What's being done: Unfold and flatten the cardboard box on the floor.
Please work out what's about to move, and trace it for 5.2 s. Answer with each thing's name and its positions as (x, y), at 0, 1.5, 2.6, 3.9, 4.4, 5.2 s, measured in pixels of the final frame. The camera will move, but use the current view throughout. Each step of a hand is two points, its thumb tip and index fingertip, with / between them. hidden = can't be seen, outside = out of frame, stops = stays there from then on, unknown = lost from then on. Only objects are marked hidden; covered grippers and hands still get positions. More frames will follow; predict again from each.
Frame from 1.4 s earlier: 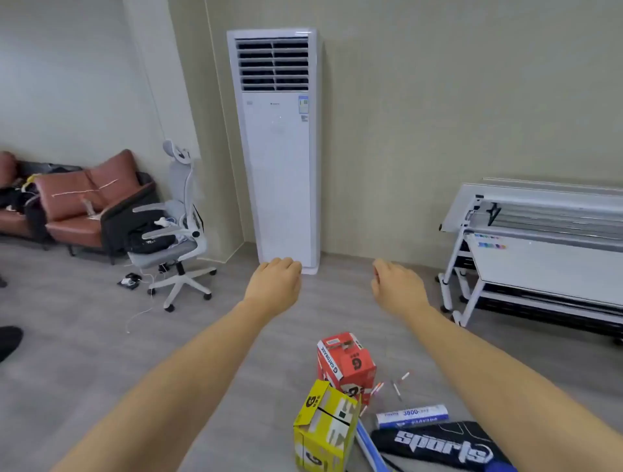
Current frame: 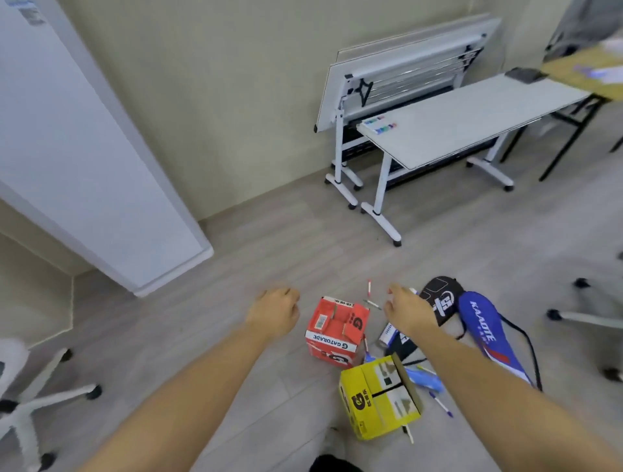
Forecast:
red Gatorade cardboard box: (337, 332) (336, 323) (328, 344) (274, 258) (260, 203) (246, 171)
yellow Gatorade cardboard box: (380, 397) (381, 398) (370, 385) (331, 254) (316, 176) (278, 124)
left hand: (294, 305)/(294, 299) (354, 330)/(352, 329) (336, 354)/(346, 355) (266, 255)/(271, 249) (265, 180)/(266, 177) (242, 144)/(237, 138)
right hand: (389, 302)/(389, 293) (365, 393)/(368, 394) (345, 342)/(354, 346) (298, 230)/(302, 236) (287, 167)/(288, 168) (256, 124)/(257, 128)

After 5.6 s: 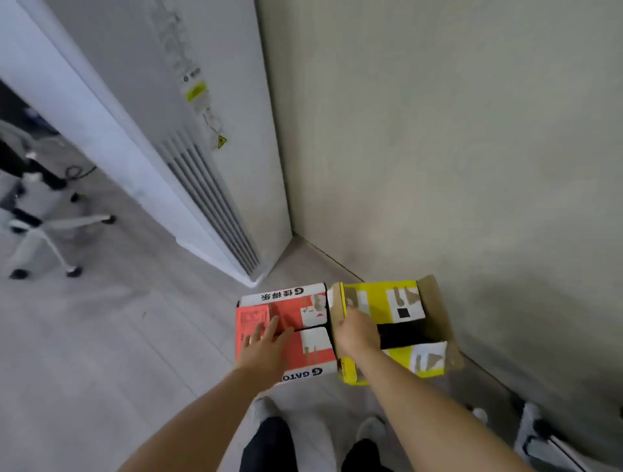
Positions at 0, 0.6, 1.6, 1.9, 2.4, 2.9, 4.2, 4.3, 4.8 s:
red Gatorade cardboard box: (285, 334) (276, 331) (275, 340) (270, 345) (227, 369) (233, 361) (213, 410) stops
yellow Gatorade cardboard box: (394, 329) (327, 263) (301, 265) stops
left hand: (281, 357)/(291, 326) (269, 341)/(261, 322) (261, 357)/(248, 340) (249, 373)/(232, 358) (214, 404)/(208, 395) (232, 379)/(218, 371) (181, 425)/(186, 422) (182, 428)/(189, 427) (186, 426)/(191, 424)
right hand: (344, 319)/(343, 312) (301, 291)/(292, 276) (260, 344)/(256, 332) (249, 353)/(240, 337) (246, 381)/(237, 389) (264, 380)/(263, 384) (243, 396)/(232, 393) (242, 393)/(229, 393) (262, 373)/(246, 378)

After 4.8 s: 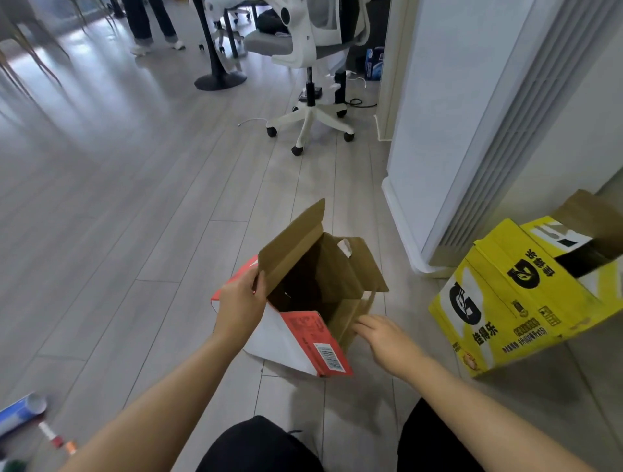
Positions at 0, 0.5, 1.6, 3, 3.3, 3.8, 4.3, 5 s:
red Gatorade cardboard box: (294, 307) (327, 317) (317, 299) (315, 290) (313, 291) stops
left hand: (260, 276)/(265, 282) (361, 307)/(362, 307) (314, 310)/(311, 283) (253, 307)/(261, 315) (281, 342)/(262, 307) (264, 336)/(243, 308) (232, 319)/(229, 296) (234, 312)/(241, 298)
right hand: (371, 342)/(349, 324) (427, 380)/(407, 357) (341, 358)/(344, 326) (304, 310)/(302, 289) (304, 311)/(303, 290) (302, 310)/(299, 289) (297, 297)/(294, 278) (267, 304)/(274, 289)

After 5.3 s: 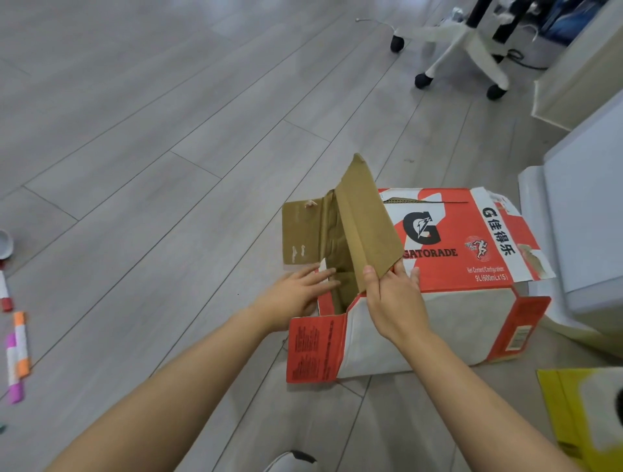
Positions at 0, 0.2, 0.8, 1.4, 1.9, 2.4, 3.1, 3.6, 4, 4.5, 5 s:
red Gatorade cardboard box: (417, 278) (417, 279) (431, 319) (426, 328) (419, 323) (429, 308) (469, 327) stops
left hand: (314, 298)/(338, 280) (325, 319)/(340, 298) (253, 332)/(268, 316) (345, 357)/(350, 331) outside/(422, 395) (342, 378)/(371, 343) (537, 366)/(557, 341) outside outside outside outside
right hand: (370, 265)/(363, 261) (376, 270)/(367, 264) (381, 304)/(383, 293) (371, 361)/(369, 331) (426, 393)/(446, 369) (422, 400)/(427, 373) outside outside outside outside outside

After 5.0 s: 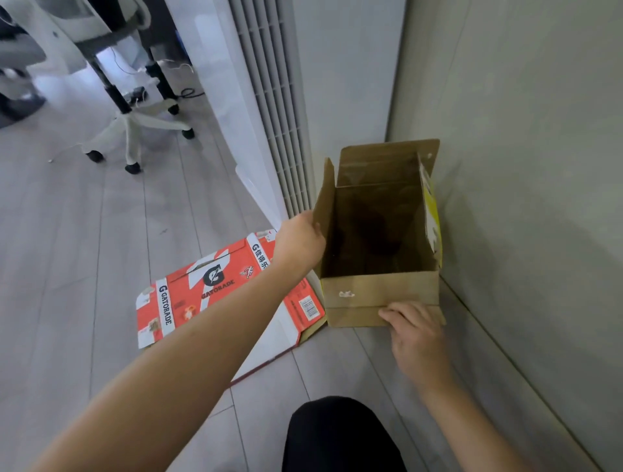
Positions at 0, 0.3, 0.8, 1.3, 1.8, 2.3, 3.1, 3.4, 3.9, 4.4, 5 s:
yellow Gatorade cardboard box: (380, 238) (395, 229) (329, 221) (152, 268) (193, 327) (222, 309) (222, 302) (224, 304) (206, 323) (215, 324) (200, 327)
left hand: (315, 224)/(321, 227) (320, 213)/(327, 219) (209, 193)/(216, 207) (43, 242)/(53, 256) (234, 297)/(246, 298) (184, 315)/(189, 295) (178, 301)/(176, 283) (175, 315)/(165, 298) (132, 377)/(140, 375) (140, 355)/(156, 362) (111, 346)/(115, 339)
right hand: (394, 329)/(384, 315) (415, 317)/(407, 302) (334, 296)/(330, 271) (209, 304)/(210, 291) (254, 274)/(253, 282) (308, 293)/(298, 275) (229, 310)/(223, 282) (230, 311)/(225, 283) (205, 368)/(203, 326) (207, 370)/(207, 329) (185, 353)/(180, 313)

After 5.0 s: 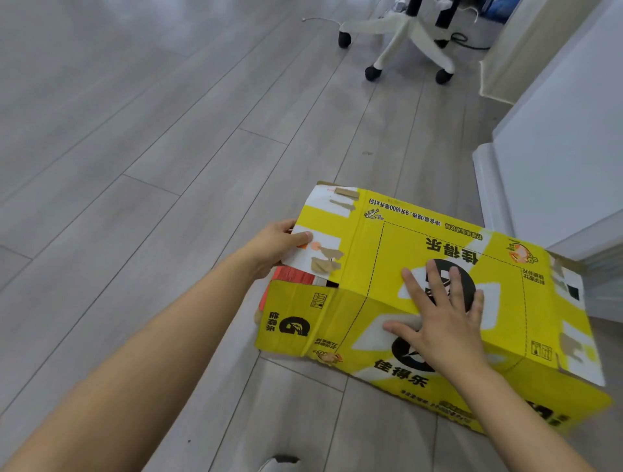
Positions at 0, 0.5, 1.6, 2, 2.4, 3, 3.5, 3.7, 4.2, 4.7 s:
yellow Gatorade cardboard box: (428, 307) (432, 308) (430, 310) (426, 306) (407, 343) (411, 352) (415, 346) (402, 341) (361, 277) (379, 276)
left hand: (313, 235)/(314, 229) (317, 227)/(331, 212) (339, 287)/(318, 283) (317, 285)/(303, 294) (257, 273)/(252, 280) (349, 393)/(362, 346) (333, 417)/(370, 385) (312, 397)/(344, 381) (280, 326)/(302, 315) (324, 358)/(339, 315)
right hand: (388, 318)/(411, 267) (388, 319)/(411, 267) (394, 334)/(401, 290) (389, 329)/(395, 286) (380, 365)/(381, 329) (367, 455)/(368, 386) (404, 461)/(380, 409) (398, 446)/(367, 402) (400, 367)/(370, 338) (402, 389)/(384, 341)

